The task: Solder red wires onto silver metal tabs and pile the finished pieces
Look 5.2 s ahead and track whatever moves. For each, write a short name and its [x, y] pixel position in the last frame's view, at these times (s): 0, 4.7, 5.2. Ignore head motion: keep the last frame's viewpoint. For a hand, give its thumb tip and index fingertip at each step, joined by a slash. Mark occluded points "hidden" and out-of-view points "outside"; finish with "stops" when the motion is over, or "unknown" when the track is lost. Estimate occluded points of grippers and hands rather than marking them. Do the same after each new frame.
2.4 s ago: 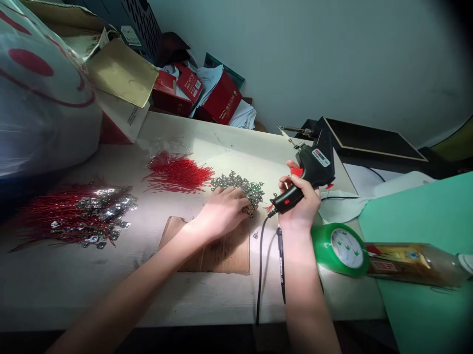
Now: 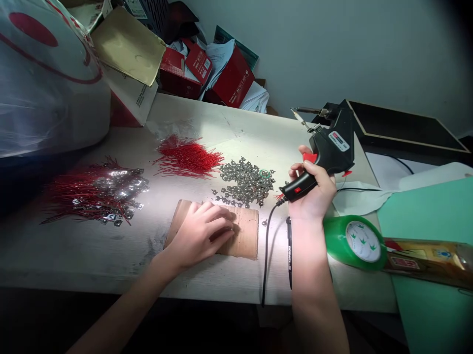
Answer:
black soldering gun: [331, 151] [311, 151] [293, 152]
silver metal tab: [236, 225] [227, 228] [227, 228]
right hand: [308, 162]/[310, 157] [292, 165]/[298, 169] [279, 166]/[277, 166]

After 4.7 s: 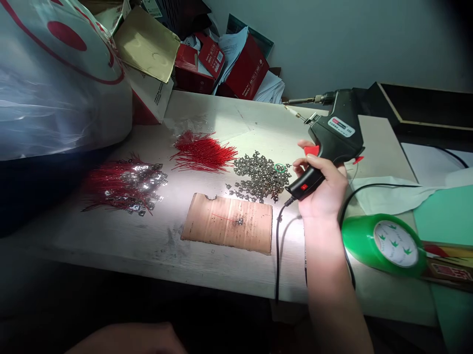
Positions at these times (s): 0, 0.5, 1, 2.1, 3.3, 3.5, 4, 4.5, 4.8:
black soldering gun: [335, 140] [313, 142] [299, 146] [258, 164] [280, 158] [278, 157] [279, 158] [269, 162] [260, 166]
short red wire: hidden hidden hidden [222, 192] [157, 137] [154, 133] [103, 116] [174, 146] [210, 225]
right hand: [311, 156]/[318, 160] [297, 158]/[294, 157] [287, 159]/[282, 156] [233, 185]/[239, 170] [259, 175]/[262, 163] [259, 174]/[260, 168] [259, 175]/[262, 176] [248, 179]/[250, 170] [237, 183]/[245, 171]

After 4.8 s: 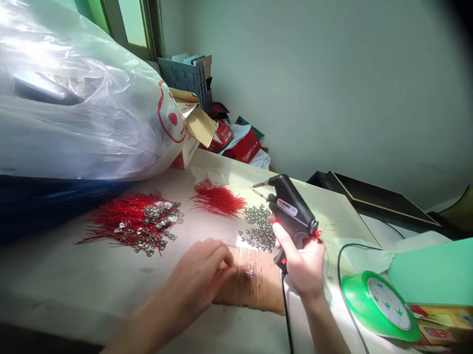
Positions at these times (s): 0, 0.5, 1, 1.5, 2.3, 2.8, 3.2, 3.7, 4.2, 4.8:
black soldering gun: [290, 214] [294, 277] [289, 280] [287, 283] [305, 287] [314, 315] [311, 319] [309, 323] [304, 330] [301, 330]
short red wire: [238, 267] [225, 311] [225, 307] [225, 307] [222, 304] [243, 269] stops
left hand: [232, 265]/[228, 273] [217, 309]/[219, 316] [218, 308]/[222, 313] [218, 311]/[220, 314] [215, 304]/[215, 311] [234, 274]/[232, 278] [239, 269]/[236, 275] stops
right hand: [275, 225]/[274, 218] [288, 290]/[288, 300] [283, 295]/[281, 293] [280, 300]/[280, 291] [305, 303]/[286, 297] [312, 329]/[294, 327] [307, 332]/[289, 327] [302, 334]/[286, 325] [296, 346]/[283, 336] [292, 341]/[284, 322]

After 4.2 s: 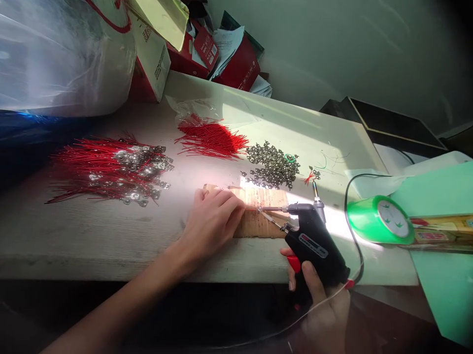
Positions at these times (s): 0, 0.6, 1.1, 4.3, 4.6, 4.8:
right hand: [306, 261]/[292, 254] [302, 258]/[292, 243] [304, 260]/[287, 256] [295, 268]/[288, 267] unknown

